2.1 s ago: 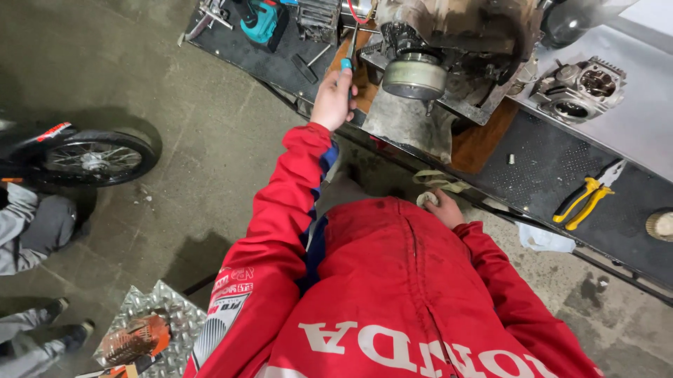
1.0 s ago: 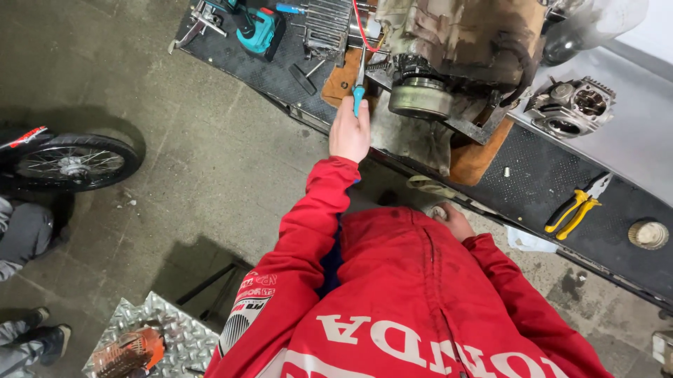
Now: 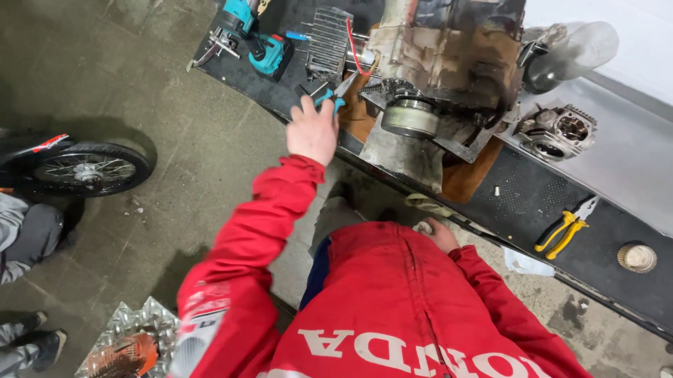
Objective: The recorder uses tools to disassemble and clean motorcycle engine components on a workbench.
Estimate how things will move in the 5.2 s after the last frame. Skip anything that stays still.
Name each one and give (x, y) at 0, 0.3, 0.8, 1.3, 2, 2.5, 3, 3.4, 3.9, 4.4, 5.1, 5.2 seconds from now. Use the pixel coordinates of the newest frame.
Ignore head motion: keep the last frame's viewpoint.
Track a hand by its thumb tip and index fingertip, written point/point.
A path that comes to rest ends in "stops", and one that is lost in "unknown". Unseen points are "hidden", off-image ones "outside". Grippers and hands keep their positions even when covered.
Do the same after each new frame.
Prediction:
teal-handled needle-nose pliers: (335, 97) (332, 114) (514, 122) (483, 162) (445, 209) (288, 130) outside (343, 5) (357, 31) (358, 35) (366, 34) (369, 37)
dirty white rag: (423, 228) (419, 228) (433, 246) (460, 298) (463, 252) (396, 220) (345, 158) (329, 112) (331, 91) (336, 86) (343, 104) (346, 98)
black finned engine cylinder: (329, 42) (329, 42) (329, 42) (329, 42) (329, 42) (329, 42) (329, 42) (329, 42) (318, 55) (322, 51) (326, 69) (330, 63)
left hand: (337, 116)/(326, 110) (325, 126)/(319, 121) (527, 145)/(512, 144) (532, 68)/(530, 66) (442, 221)/(447, 219) (276, 134)/(286, 132) outside outside outside outside outside outside
right hand: (420, 230)/(423, 221) (417, 229)/(419, 223) (435, 237)/(437, 238) (471, 287)/(467, 286) (458, 245)/(459, 239) (400, 217)/(397, 211) (343, 153)/(347, 155) (315, 119)/(343, 95) (299, 85)/(356, 79) (307, 79)/(360, 76) (315, 99)/(347, 91) (317, 92)/(348, 87)

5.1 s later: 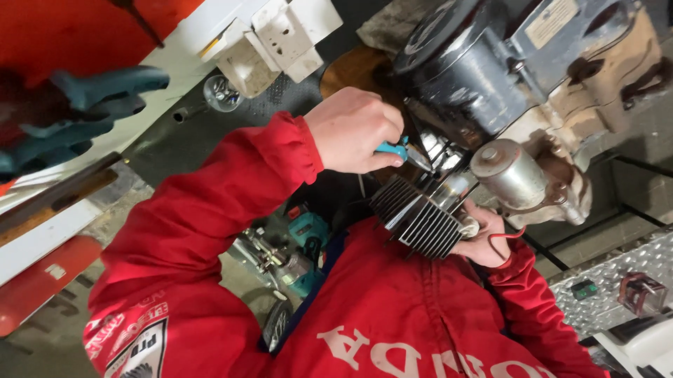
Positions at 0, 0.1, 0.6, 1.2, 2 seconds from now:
teal-handled needle-nose pliers: (404, 151) (403, 146) (303, 111) (286, 109) (286, 109)
blue-handled screwdriver: (299, 175) (299, 175) (299, 175) (299, 163) (264, 126)
left hand: (395, 164)/(385, 146) (393, 159)/(383, 142) (299, 124)/(295, 112) (288, 185)/(277, 171) (277, 123)/(266, 104)
right hand: (440, 246)/(447, 206) (441, 244)/(448, 206) (439, 247)/(457, 184) (436, 236)/(459, 177) (450, 252)/(467, 189)

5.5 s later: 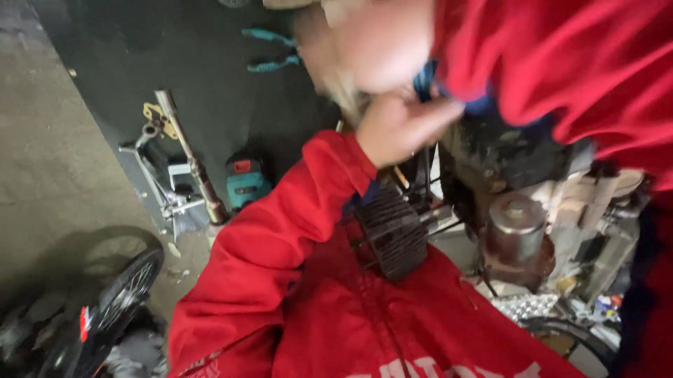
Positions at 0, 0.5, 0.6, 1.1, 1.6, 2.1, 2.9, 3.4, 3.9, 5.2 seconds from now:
dirty white rag: hidden hidden (382, 105) (491, 280) (351, 267) (392, 232) (394, 234) (380, 234) (389, 241) (397, 256)
blue-handled screwdriver: (425, 84) (374, 36) (363, 25) outside (296, 64) stops
black finned engine cylinder: (389, 231) (389, 231) (389, 231) (389, 231) (389, 231) (380, 226) (387, 231) (385, 244) (415, 286) (349, 367)
left hand: (464, 100)/(434, 99) (427, 99)/(424, 100) (412, 84)/(408, 85) (390, 40)/(394, 22) (355, 119)/(388, 84) (330, 211)/(424, 165) (338, 200)/(424, 173) (337, 208)/(414, 187) (360, 245)/(440, 231) (277, 300)/(339, 270)

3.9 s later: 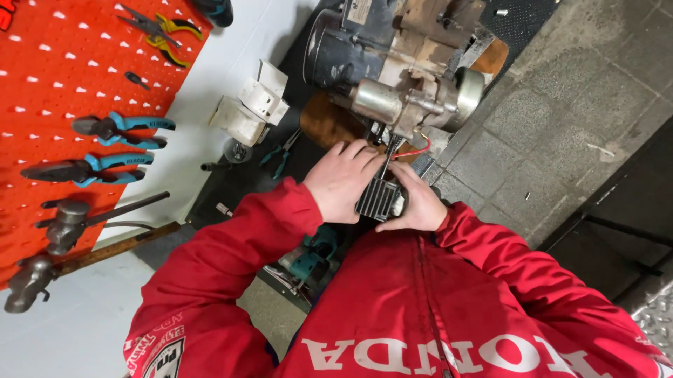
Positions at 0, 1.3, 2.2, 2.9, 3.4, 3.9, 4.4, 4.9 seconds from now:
dirty white rag: (399, 204) (501, 225) (614, 146) outside outside outside outside outside
black finned engine cylinder: (376, 197) (400, 299) outside outside outside outside stops
left hand: (355, 218)/(381, 157) (352, 309)/(371, 251) (650, 96)/outside outside outside outside outside outside
right hand: (380, 232)/(386, 165) (487, 236)/(490, 213) (607, 107)/(557, 109) outside outside outside outside (625, 1)/(614, 9)

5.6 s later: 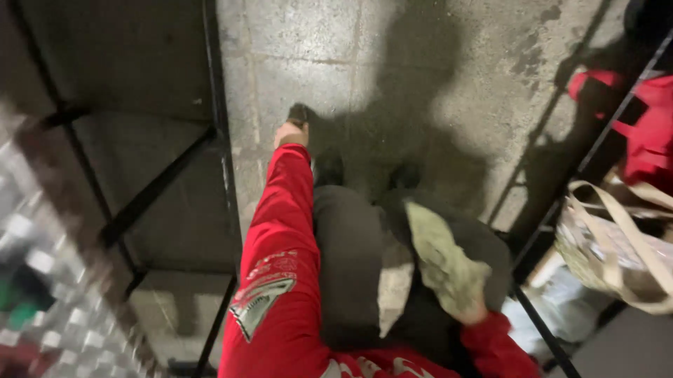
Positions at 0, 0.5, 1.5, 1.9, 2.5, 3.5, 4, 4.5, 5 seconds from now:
dirty white rag: (447, 262) (484, 357) (488, 234) (629, 157) hidden (281, 1) outside (290, 79) (264, 136)
small dark engine part: (298, 113) (344, 152) (382, 228) hidden hidden hidden hidden hidden hidden
left hand: (311, 127)/(301, 128) (355, 159)/(341, 154) (405, 227)/(399, 218) unknown
right hand: (423, 277)/(422, 260) (454, 307)/(447, 292) (490, 252)/(485, 232) (604, 180)/(604, 157) outside unknown

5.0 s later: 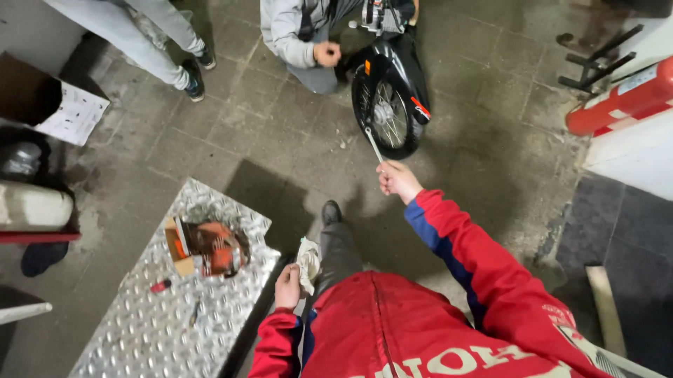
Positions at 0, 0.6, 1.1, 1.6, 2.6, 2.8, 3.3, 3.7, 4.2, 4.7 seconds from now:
dirty white rag: (308, 264) (311, 249) (382, 213) (408, 179) (475, 239) (511, 278) outside outside outside outside
small silver wrench: (374, 146) (368, 170) (360, 92) hidden hidden hidden hidden hidden hidden hidden
left hand: (295, 266)/(302, 268) (291, 258)/(299, 245) (378, 227)/(374, 215) (402, 175)/(403, 178) (475, 193)/(462, 259) (560, 253)/(486, 304) outside outside outside outside
right hand: (384, 164)/(379, 171) (365, 169)/(363, 179) (374, 242)/(364, 232) (394, 193)/(399, 182) (494, 262)/(483, 253) (531, 293)/(538, 314) outside outside outside outside

